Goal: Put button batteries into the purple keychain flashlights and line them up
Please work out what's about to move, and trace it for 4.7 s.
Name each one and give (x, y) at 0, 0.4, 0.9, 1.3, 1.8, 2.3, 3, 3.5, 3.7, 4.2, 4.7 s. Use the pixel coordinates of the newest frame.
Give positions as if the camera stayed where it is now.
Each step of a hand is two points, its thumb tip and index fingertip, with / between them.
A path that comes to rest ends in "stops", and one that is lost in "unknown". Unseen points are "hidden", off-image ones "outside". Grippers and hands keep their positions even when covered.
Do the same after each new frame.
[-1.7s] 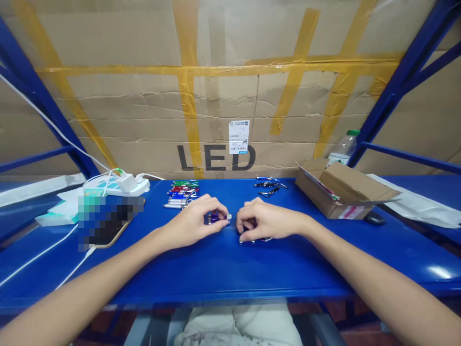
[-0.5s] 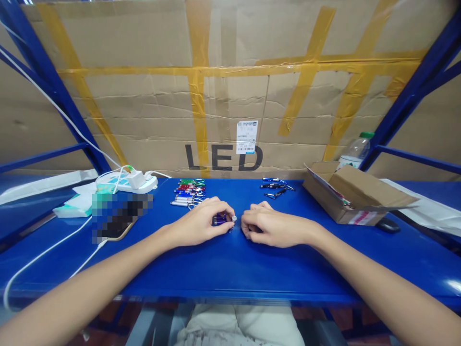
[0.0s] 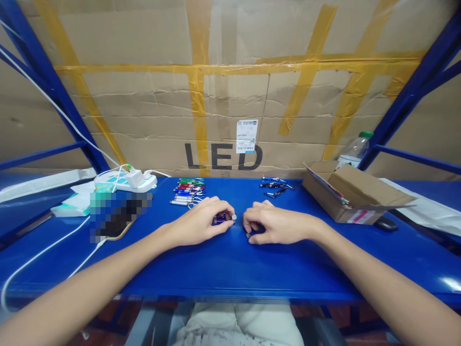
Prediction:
silver button battery: hidden hidden (243, 214) (239, 222) (238, 225) (238, 226) hidden hidden hidden hidden hidden
left hand: (232, 223)/(233, 219) (233, 224)/(234, 221) (236, 226)/(237, 222) (237, 231)/(236, 226) (238, 235)/(235, 235) (238, 236)/(233, 236) (235, 226)/(240, 222) stops
right hand: (249, 243)/(253, 236) (249, 238)/(251, 238) (244, 218)/(244, 216) (243, 225)/(243, 223) (242, 227)/(241, 226) (239, 227)/(241, 225) (251, 215)/(250, 219) (257, 239)/(255, 238) (256, 238)/(255, 240) (250, 231)/(252, 237) (253, 238)/(254, 237)

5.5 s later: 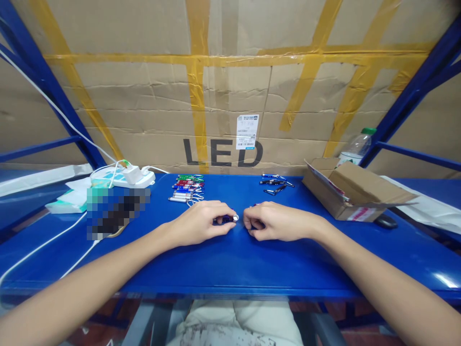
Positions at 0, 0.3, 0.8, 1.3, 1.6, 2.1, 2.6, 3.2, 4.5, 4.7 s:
silver button battery: (259, 237) (259, 237) (259, 237) (259, 237) (252, 232) hidden hidden hidden hidden (246, 236)
right hand: (257, 233)/(253, 233) (247, 218)/(244, 216) (242, 222)/(242, 220) (262, 240)/(262, 235) (262, 236)/(261, 239) (248, 236)/(249, 235) (247, 233)/(249, 237) (245, 230)/(249, 236) (252, 238)/(252, 239) (252, 238)/(251, 238)

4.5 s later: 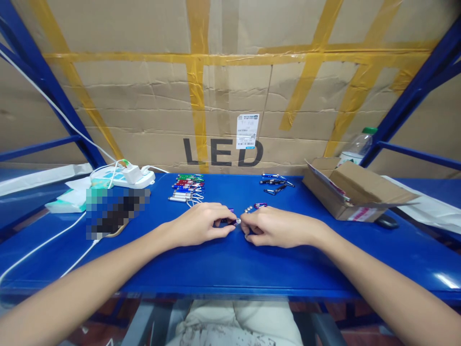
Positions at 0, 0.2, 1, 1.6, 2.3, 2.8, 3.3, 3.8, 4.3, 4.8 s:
silver button battery: hidden (246, 236) (244, 226) (243, 218) hidden hidden hidden hidden hidden hidden
right hand: (252, 237)/(252, 238) (252, 238)/(251, 238) (250, 234)/(248, 234) (243, 224)/(242, 221) (244, 224)/(243, 228) (252, 221)/(253, 224) (248, 223)/(250, 227) (244, 221)/(248, 226) (244, 228)/(248, 228) (242, 222)/(247, 228)

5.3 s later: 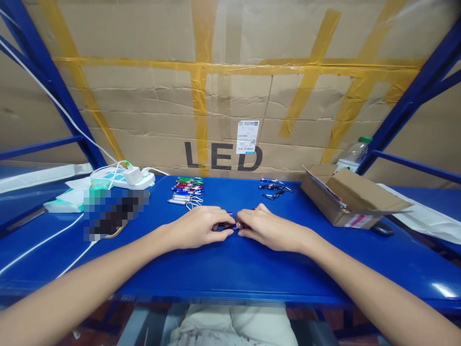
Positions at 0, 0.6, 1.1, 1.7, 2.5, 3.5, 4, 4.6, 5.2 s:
right hand: (238, 232)/(244, 234) (241, 224)/(247, 232) (246, 226)/(251, 228) (246, 222)/(253, 229) (246, 219)/(251, 226) (247, 219)/(254, 228) (250, 223)/(254, 230) (255, 228)/(257, 231) (254, 226)/(258, 229)

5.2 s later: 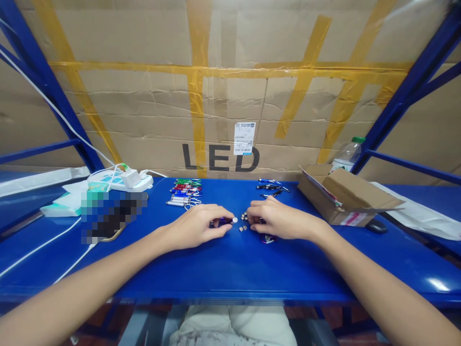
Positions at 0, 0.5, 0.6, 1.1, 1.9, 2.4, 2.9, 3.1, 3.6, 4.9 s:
purple flashlight body: (224, 221) (222, 207) (223, 208) (223, 209) (226, 216) (222, 213) (223, 212) (223, 213) (224, 211) (224, 209)
left hand: (230, 226)/(236, 221) (228, 213)/(230, 207) (228, 215)/(231, 209) (229, 216)/(232, 210) (230, 219)/(233, 216) (230, 210)/(229, 217) (231, 214)/(231, 213) (228, 216)/(227, 214) (227, 212)/(228, 210) (228, 211)/(226, 208)
right hand: (253, 226)/(256, 229) (259, 229)/(267, 232) (263, 231)/(267, 235) (267, 236)/(263, 238) (240, 211)/(237, 211) (240, 212)/(239, 214) (240, 212)/(241, 216) (235, 212)/(243, 213) (232, 210)/(237, 209) (248, 234)/(253, 231)

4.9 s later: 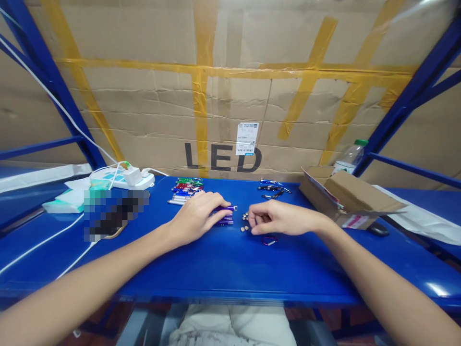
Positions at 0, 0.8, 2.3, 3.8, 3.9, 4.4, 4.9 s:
purple flashlight body: (225, 209) (226, 211) (225, 209) (225, 206) (225, 206) (231, 238) (234, 249)
purple end cap with carabiner: (269, 240) hidden (241, 208) (240, 206) (241, 207) (251, 238) (253, 250)
left hand: (230, 211)/(228, 208) (231, 215)/(230, 211) (231, 215)/(231, 210) (229, 209)/(229, 206) (229, 210)/(229, 207) (235, 243)/(225, 240) (235, 232)/(228, 233)
right hand: (249, 234)/(255, 231) (259, 231)/(262, 233) (242, 211)/(233, 208) (243, 213)/(231, 205) (244, 209)/(232, 202) (259, 235)/(264, 245) (246, 235)/(267, 241)

